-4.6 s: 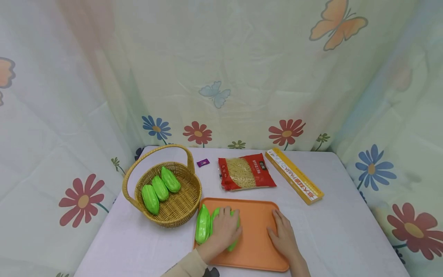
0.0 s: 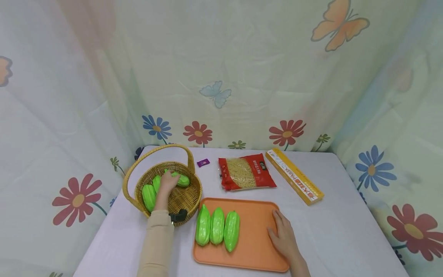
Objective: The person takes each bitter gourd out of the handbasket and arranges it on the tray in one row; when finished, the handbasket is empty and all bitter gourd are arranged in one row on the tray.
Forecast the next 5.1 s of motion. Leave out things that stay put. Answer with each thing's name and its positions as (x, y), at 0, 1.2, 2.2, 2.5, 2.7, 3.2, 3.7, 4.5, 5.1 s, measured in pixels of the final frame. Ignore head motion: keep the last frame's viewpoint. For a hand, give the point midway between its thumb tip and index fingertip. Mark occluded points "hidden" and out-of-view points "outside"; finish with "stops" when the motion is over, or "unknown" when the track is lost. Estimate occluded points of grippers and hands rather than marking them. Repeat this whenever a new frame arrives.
green bitter gourd: (177, 179) (177, 180) (177, 184) (179, 186) (180, 187) (182, 187) (182, 187) (182, 178) (186, 174)
left hand: (186, 172) (189, 171) (188, 183) (192, 187) (193, 187) (197, 187) (196, 187) (195, 176) (198, 170)

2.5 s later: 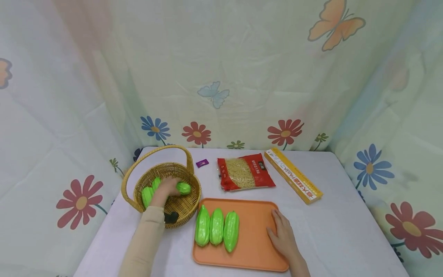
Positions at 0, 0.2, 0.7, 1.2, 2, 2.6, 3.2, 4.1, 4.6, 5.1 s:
green bitter gourd: (178, 187) (179, 188) (181, 188) (181, 188) (181, 178) (184, 174) (193, 174) (216, 189) (231, 203) (242, 216)
left hand: (191, 187) (192, 188) (196, 187) (195, 187) (194, 177) (197, 171) (205, 170) (229, 183) (245, 195) (256, 208)

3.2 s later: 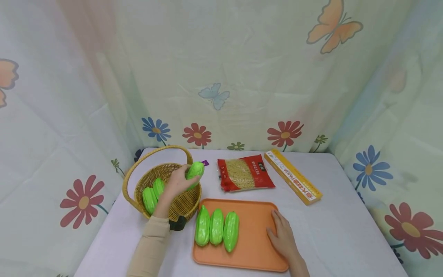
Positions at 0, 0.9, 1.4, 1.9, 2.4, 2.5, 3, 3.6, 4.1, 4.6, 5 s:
green bitter gourd: (193, 175) (216, 189) (231, 203) (241, 216) (244, 222) (244, 223) (245, 226) stops
left hand: (205, 171) (229, 183) (245, 195) (255, 208) (256, 213) (255, 216) (255, 218) (257, 217) (257, 216) (250, 205) (235, 196)

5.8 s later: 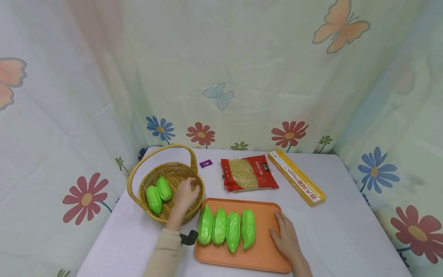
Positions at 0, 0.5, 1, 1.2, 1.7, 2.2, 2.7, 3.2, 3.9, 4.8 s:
green bitter gourd: (164, 189) (164, 189) (164, 188) (164, 187) (166, 187) (171, 187) (174, 186) (172, 187) (173, 188) (178, 187)
left hand: (208, 183) (185, 185) (175, 188) (172, 190) (174, 194) (182, 188) (188, 180) (189, 182) (184, 185) (187, 181)

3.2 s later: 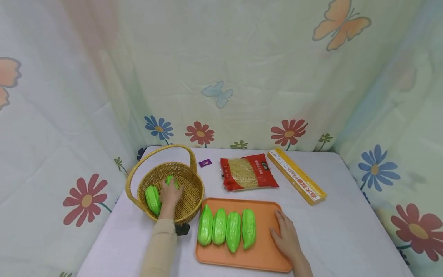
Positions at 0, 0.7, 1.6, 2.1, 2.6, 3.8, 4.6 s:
green bitter gourd: (172, 188) (172, 189) (177, 187) (182, 185) (193, 182) (237, 210) (259, 225)
left hand: (188, 182) (184, 185) (187, 181) (191, 178) (202, 175) (248, 199) (270, 213)

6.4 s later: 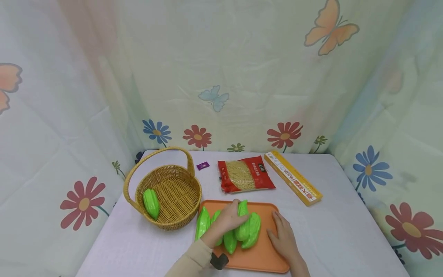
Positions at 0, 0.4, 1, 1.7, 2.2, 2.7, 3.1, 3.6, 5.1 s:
green bitter gourd: (242, 221) (242, 224) (244, 228) (246, 232) stops
left hand: (254, 209) (255, 214) (255, 218) (259, 220) (253, 214) (237, 200) (221, 197) (194, 195) (166, 189)

